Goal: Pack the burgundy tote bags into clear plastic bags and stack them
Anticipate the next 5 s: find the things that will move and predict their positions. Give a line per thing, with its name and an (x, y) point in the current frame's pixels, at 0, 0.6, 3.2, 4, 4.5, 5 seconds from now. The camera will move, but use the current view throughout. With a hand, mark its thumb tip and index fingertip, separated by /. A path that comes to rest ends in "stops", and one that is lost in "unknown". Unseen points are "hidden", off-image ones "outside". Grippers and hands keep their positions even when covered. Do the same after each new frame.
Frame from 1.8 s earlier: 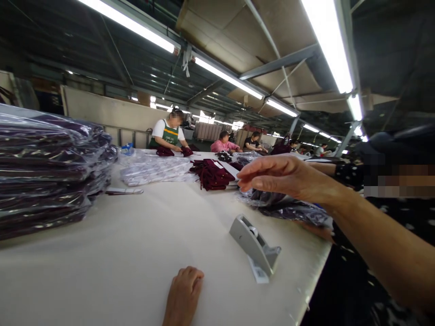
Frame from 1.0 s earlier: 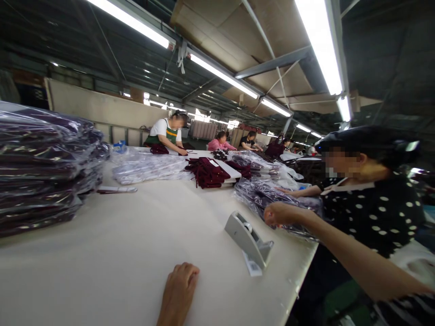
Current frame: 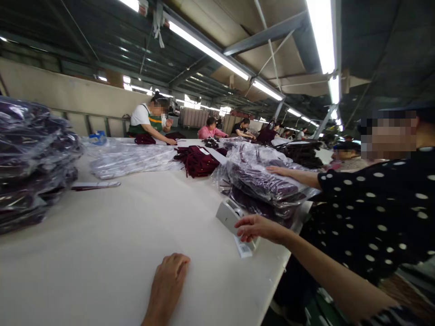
burgundy tote bag in clear plastic bag: hidden hidden hidden (173, 210) (125, 313) outside
right hand: (238, 231)/(236, 229) (240, 208)/(238, 203) unknown

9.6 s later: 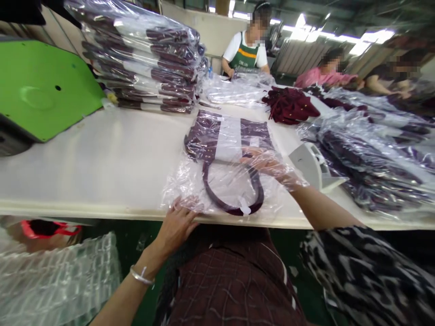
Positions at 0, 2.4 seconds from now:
left hand: (197, 219)/(204, 208) (123, 178)/(87, 156)

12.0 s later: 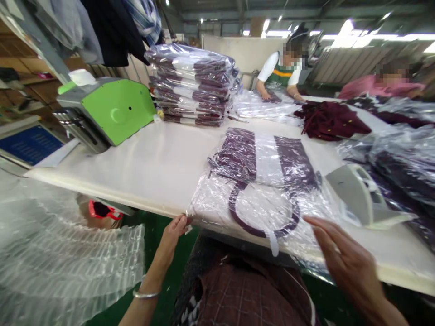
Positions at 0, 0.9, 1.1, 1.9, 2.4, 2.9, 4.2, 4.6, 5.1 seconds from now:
burgundy tote bag in clear plastic bag: (264, 184) (264, 179) (264, 178) (263, 185) (266, 186) (266, 183) (260, 181) (254, 180) (256, 179)
left hand: (184, 217)/(188, 219) (260, 166)/(253, 174) (253, 164)/(250, 172) (197, 197)/(196, 199) (196, 195)/(196, 197) (253, 166)/(251, 169) (257, 173)/(258, 166) (256, 171)/(255, 168) (256, 170)/(253, 167)
right hand: (315, 240)/(303, 225) (262, 165)/(259, 164) (248, 176)/(252, 169) (244, 185)/(229, 188) (232, 205)/(231, 199) (261, 191)/(251, 191) (265, 175)/(264, 177) (309, 176)/(305, 175) (371, 207)/(391, 202)

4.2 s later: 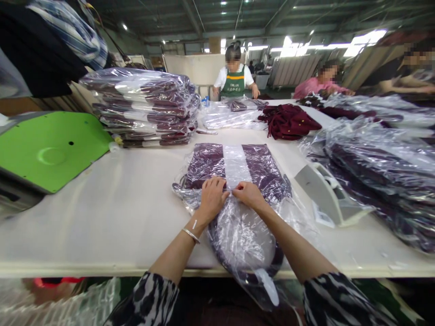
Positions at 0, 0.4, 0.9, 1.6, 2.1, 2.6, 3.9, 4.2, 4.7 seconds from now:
burgundy tote bag in clear plastic bag: (237, 195) (233, 196) (237, 194) (237, 195) (241, 199) (236, 194) (221, 190) (216, 190) (214, 190)
grey tape dispenser: (328, 195) (328, 195) (326, 189) (321, 187) (315, 188) stops
left hand: (227, 193)/(226, 184) (226, 190)/(225, 186) (227, 188)/(223, 185) (226, 189)/(224, 185) (226, 191)/(225, 187) (227, 193)/(225, 188) (182, 173)/(170, 162) (210, 220)/(216, 218) (208, 270)/(210, 252)
right hand: (236, 192)/(236, 193) (275, 187)/(272, 185) (337, 205)/(351, 195) (349, 194)/(350, 198) (341, 221)/(349, 224) (230, 194)/(237, 195) (253, 188)/(259, 183) (241, 222)/(245, 219) (244, 241)/(252, 243)

